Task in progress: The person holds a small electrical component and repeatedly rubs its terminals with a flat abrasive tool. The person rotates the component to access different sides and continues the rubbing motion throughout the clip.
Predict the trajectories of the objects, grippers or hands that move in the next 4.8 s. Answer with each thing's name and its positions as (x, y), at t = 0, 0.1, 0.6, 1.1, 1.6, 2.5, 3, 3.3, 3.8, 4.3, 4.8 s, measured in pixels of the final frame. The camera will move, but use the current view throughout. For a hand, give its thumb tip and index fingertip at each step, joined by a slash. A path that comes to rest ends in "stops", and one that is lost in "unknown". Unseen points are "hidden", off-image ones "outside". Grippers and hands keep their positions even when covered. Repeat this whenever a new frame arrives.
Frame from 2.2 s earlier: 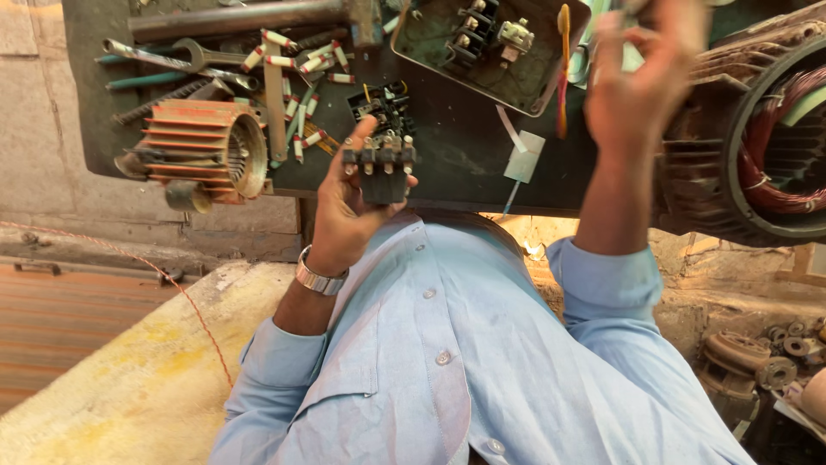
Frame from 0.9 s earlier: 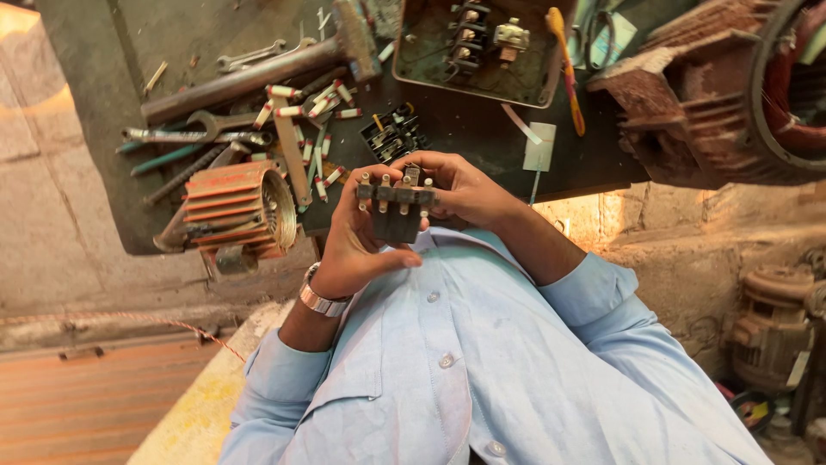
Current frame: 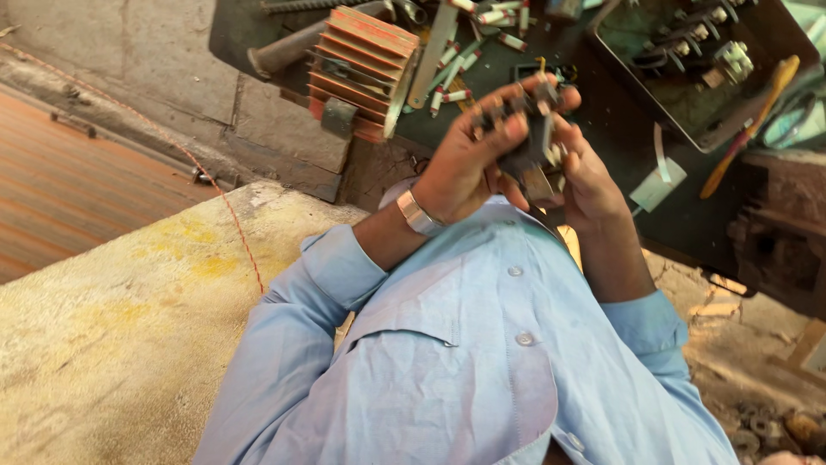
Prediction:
black contact block with metal terminals: (523, 132) (514, 122) (516, 119) (527, 143) (531, 145) (543, 174) (537, 202) (534, 208) (519, 229) (518, 213) (506, 196)
flat gray-brown abrasive strip: hidden hidden (543, 191) (630, 160) (634, 136) (682, 239) (552, 217) (552, 230) (566, 255) (547, 238) (521, 219)
left hand: (511, 122)/(545, 77) (495, 98)/(533, 69) (524, 114)/(542, 75) (540, 170)/(564, 115) (544, 180)/(568, 121) (564, 203)/(582, 179) (555, 249)/(560, 228) (560, 257)/(563, 243) (561, 260)/(566, 244) (553, 239)/(559, 236) (542, 230)/(542, 224)
right hand: (575, 155)/(526, 130) (572, 140)/(520, 132) (553, 129)/(541, 102) (627, 141)/(624, 128) (664, 142)/(640, 116) (654, 196)/(707, 147) (544, 219)/(567, 205) (543, 242)/(565, 215) (549, 246)/(567, 229) (536, 241)/(551, 220) (526, 230)/(547, 207)

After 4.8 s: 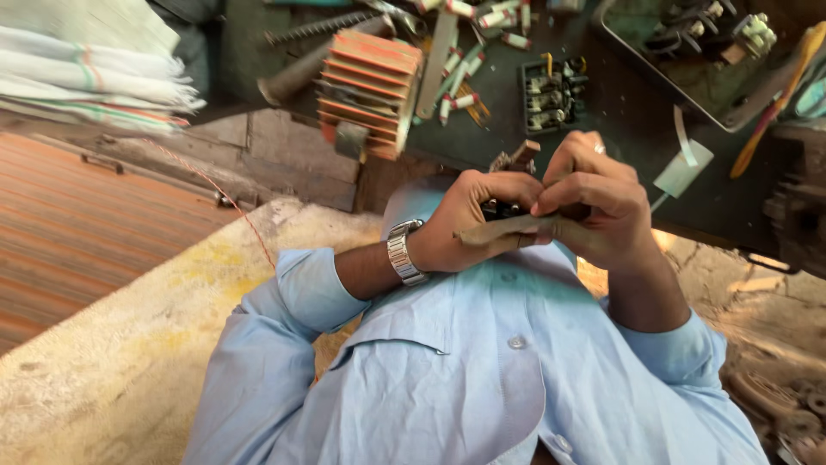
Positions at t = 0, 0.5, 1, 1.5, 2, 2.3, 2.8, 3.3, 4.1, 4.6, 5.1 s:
black contact block with metal terminals: (506, 204) (487, 207) (500, 202) (516, 203) (509, 199) (521, 198) (541, 197) (541, 206) (554, 198) (559, 205) (560, 208)
flat gray-brown abrasive strip: (523, 226) (525, 233) (560, 230) (723, 128) (511, 231) (519, 236) (548, 231) (568, 237) (554, 229) (584, 244) (592, 244)
left hand: (544, 235)/(543, 230) (519, 240)/(522, 230) (544, 234)/(552, 216) (549, 239)/(559, 210) (543, 252)/(553, 229) (554, 259)/(568, 235) (576, 263)/(578, 234) (578, 257)/(584, 233) (576, 261)/(589, 233) (601, 267)/(596, 243) (611, 268)/(612, 237)
right hand: (528, 237)/(547, 213) (516, 244)/(531, 217) (530, 241)/(557, 208) (708, 179)/(720, 158) (523, 237)/(543, 219) (535, 241)/(551, 227) (558, 234)/(582, 222) (564, 236)/(593, 220) (561, 257)/(595, 223) (579, 244)/(609, 227) (583, 253)/(617, 221)

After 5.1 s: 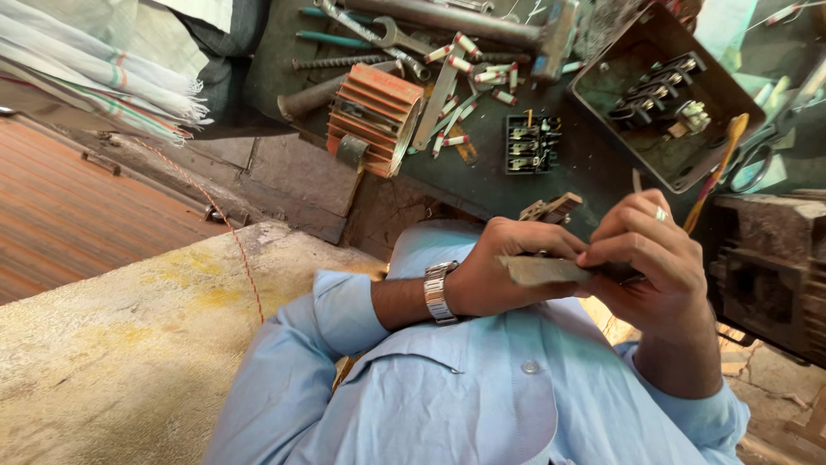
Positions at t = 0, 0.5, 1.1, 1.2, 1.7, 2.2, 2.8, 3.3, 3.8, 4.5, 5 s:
black contact block with metal terminals: (542, 240) (552, 223) (550, 224) (551, 225) (558, 226) (564, 227) (568, 219) (563, 223) (567, 221) (568, 219) (565, 225)
flat gray-brown abrasive strip: (565, 270) (559, 252) (581, 258) (559, 256) (566, 263) (560, 250) (669, 195) (662, 193) (642, 193) (620, 191) (611, 193)
left hand: (581, 296)/(583, 268) (586, 275)/(590, 252) (583, 269)/(598, 246) (582, 273)/(592, 255) (581, 278)/(592, 259) (585, 277)/(595, 259) (559, 198)/(581, 144) (553, 195)/(570, 138) (557, 192)/(571, 133) (556, 191)/(574, 137) (552, 194)/(572, 143)
right hand: (558, 278)/(587, 252) (571, 259)/(593, 236) (579, 250)/(609, 232) (568, 258)/(597, 241) (577, 264)/(602, 248) (587, 251)/(613, 244) (577, 252)/(616, 203) (579, 247)/(612, 200) (570, 244)/(601, 204) (564, 246)/(593, 204) (563, 247)/(586, 205)

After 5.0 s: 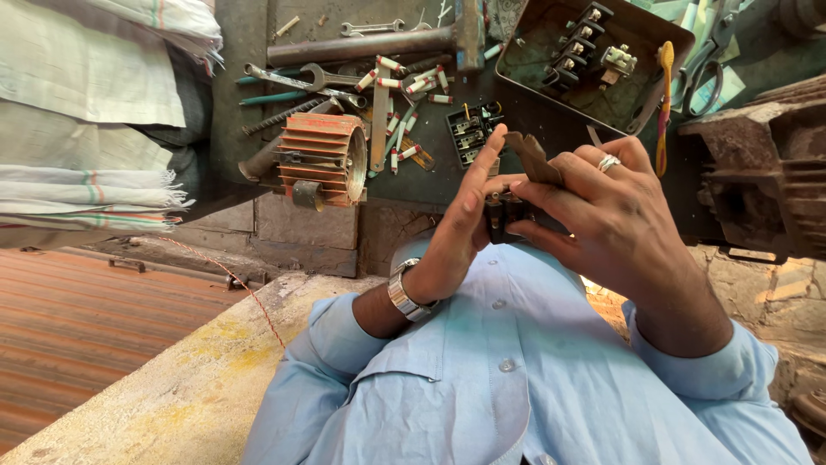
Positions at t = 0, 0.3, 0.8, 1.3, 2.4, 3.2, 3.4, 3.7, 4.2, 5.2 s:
black contact block with metal terminals: (506, 212) (501, 209) (497, 209) (505, 212) (501, 231) (503, 234) (520, 228) (517, 221) (519, 233) (481, 220)
flat gray-brown abrasive strip: (539, 168) (538, 162) (512, 157) (599, 154) (514, 240) (531, 268) (516, 259) (517, 260) (505, 255) (507, 249)
left hand: (470, 191)/(495, 129) (456, 188)/(488, 122) (457, 188)/(484, 126) (520, 227)/(530, 199) (532, 262)/(537, 233) (535, 278)/(543, 260) (550, 276)/(551, 257) (549, 270)/(549, 259) (558, 271)/(561, 257) (522, 257)/(525, 236)
right hand: (514, 232)/(519, 187) (507, 236)/(515, 187) (496, 230)/(489, 181) (591, 189)/(617, 143) (511, 254)/(518, 223) (529, 272)/(548, 255) (527, 266)/(547, 253) (528, 264)/(544, 244) (535, 260)/(543, 242) (506, 248)/(513, 228)

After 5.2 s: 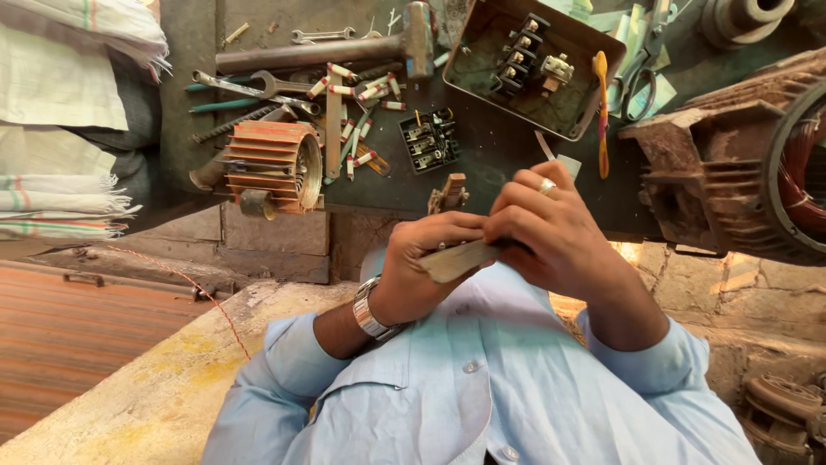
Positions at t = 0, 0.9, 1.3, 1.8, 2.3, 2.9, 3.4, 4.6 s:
black contact block with metal terminals: (449, 227) (416, 229) (432, 222) (439, 224) (466, 234) (551, 298) hidden (458, 191)
flat gray-brown abrasive strip: (474, 254) (438, 252) (414, 257) (440, 265) (457, 282) (556, 347) (544, 356) (453, 235)
left hand: (489, 261)/(490, 241) (454, 265)/(454, 245) (461, 268)/(463, 250) (459, 271)/(467, 255) (470, 288)/(479, 272) (559, 344)/(568, 331) (567, 351)/(565, 343) (487, 249)/(489, 218)
right hand: (474, 253)/(478, 234) (433, 257)/(437, 232) (439, 261)/(445, 244) (442, 263)/(443, 239) (469, 275)/(484, 264) (560, 339)/(583, 328) (562, 348)/(577, 339) (467, 240)/(472, 212)

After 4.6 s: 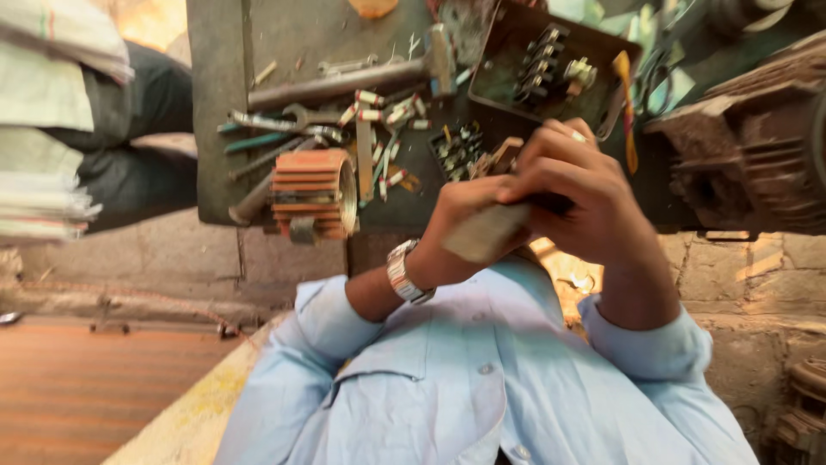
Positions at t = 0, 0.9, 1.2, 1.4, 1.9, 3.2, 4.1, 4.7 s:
black contact block with metal terminals: (501, 181) (552, 178) (530, 196) (511, 209) (481, 236) (492, 236) (490, 220) (483, 231)
flat gray-brown abrasive strip: (501, 222) (596, 84) (530, 211) (506, 221) (475, 223) (497, 254) (483, 238) (477, 242)
left hand: (533, 235)/(534, 205) (546, 197)/(550, 169) (542, 226)/(547, 200) (529, 240)/(530, 216) (520, 255)/(518, 240) (517, 269)/(519, 244) (513, 256)/(516, 233) (519, 257)/(515, 233)
right hand: (515, 226)/(520, 197) (591, 118)/(582, 103) (546, 221)/(551, 202) (519, 227)/(533, 208) (501, 245)/(510, 227) (508, 258)/(511, 238) (506, 241)/(514, 226) (508, 244)/(509, 229)

